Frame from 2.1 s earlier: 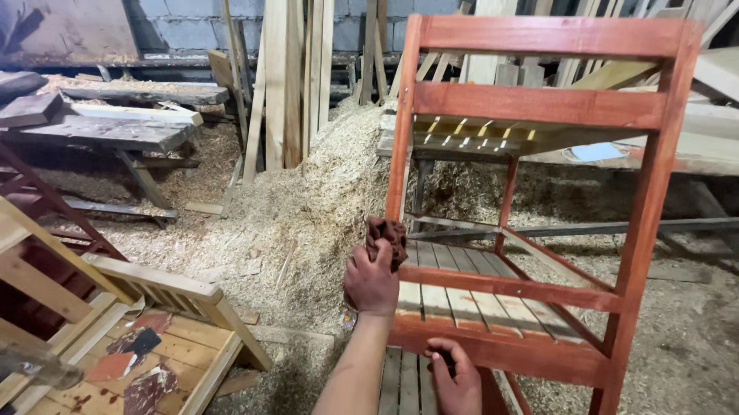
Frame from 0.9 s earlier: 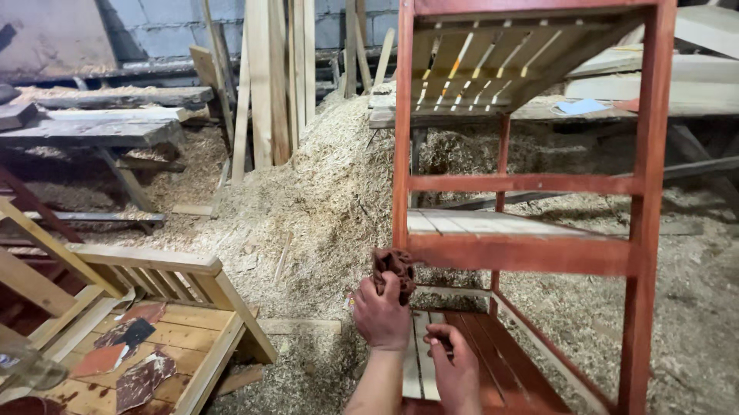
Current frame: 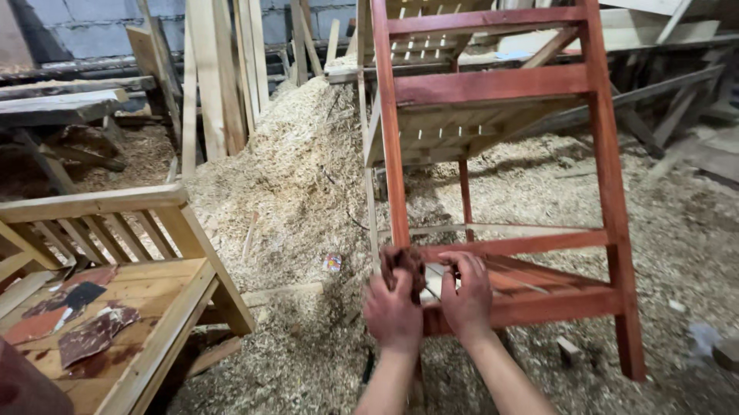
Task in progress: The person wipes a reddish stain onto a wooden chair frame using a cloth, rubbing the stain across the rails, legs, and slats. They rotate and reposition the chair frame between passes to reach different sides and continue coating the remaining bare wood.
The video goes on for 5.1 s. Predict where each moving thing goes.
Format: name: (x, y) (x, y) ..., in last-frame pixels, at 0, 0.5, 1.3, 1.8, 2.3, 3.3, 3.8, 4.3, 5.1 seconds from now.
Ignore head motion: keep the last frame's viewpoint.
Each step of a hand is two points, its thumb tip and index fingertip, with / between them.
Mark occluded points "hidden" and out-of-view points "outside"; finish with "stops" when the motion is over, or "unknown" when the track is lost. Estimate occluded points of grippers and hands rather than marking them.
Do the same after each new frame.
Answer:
reddish-brown stained cloth: (403, 269) (414, 381) (415, 396) (413, 411) (403, 321) (406, 379) (403, 316) (396, 250) (372, 60)
left hand: (406, 278)/(405, 265) (421, 384)/(412, 364) (419, 399)/(416, 378) outside/(405, 404) (409, 322)/(399, 309) (415, 390)/(396, 368) (409, 328)/(390, 304) (395, 263)/(386, 243) (375, 81)/(362, 60)
right hand: (449, 270)/(445, 258) (459, 342)/(460, 332) (447, 334)/(465, 323) (447, 336)/(464, 322) (452, 345)/(461, 330) (461, 344)/(461, 345) (457, 320)/(448, 316) (434, 266)/(425, 264) (439, 115)/(433, 114)

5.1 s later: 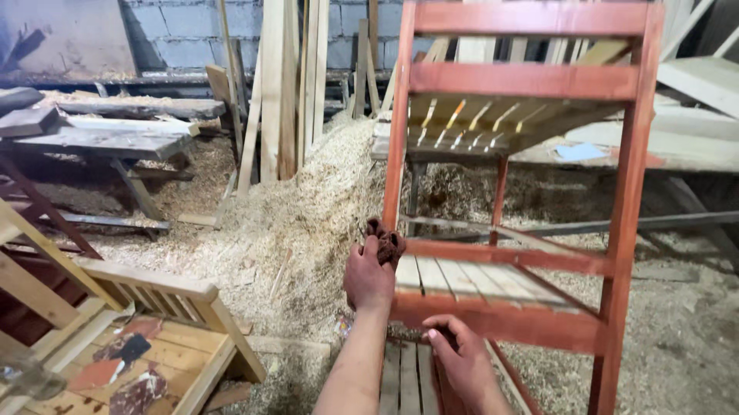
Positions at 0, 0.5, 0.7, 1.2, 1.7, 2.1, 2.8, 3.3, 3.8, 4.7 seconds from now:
reddish-brown stained cloth: (385, 243) (398, 125) (400, 88) (412, 29) outside outside outside (418, 61) (606, 89) (400, 253)
left hand: (383, 265)/(375, 244) (398, 145)/(387, 124) (404, 109)/(393, 88) (412, 43)/(407, 26) outside outside outside/(553, 13) (426, 73)/(421, 36) (615, 114)/(608, 93) (426, 271)/(410, 247)
right hand: (431, 333)/(427, 325) (437, 226)/(432, 221) (436, 194)/(433, 191) (469, 174)/(465, 171) (511, 191)/(506, 188) (548, 193)/(541, 195) (607, 168)/(596, 167) (582, 170)/(571, 170) (652, 175)/(638, 173) (551, 261)/(541, 260)

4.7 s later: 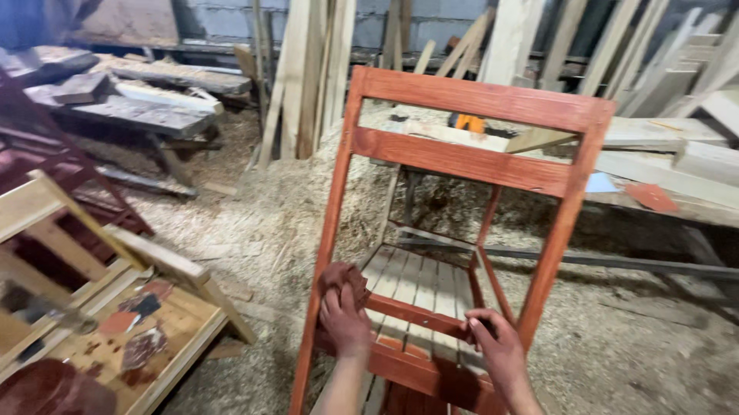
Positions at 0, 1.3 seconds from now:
reddish-brown stained cloth: (342, 286) (364, 281)
left hand: (364, 305)/(351, 283) (366, 279)/(362, 270)
right hand: (473, 322)/(467, 317) (515, 349)/(510, 341)

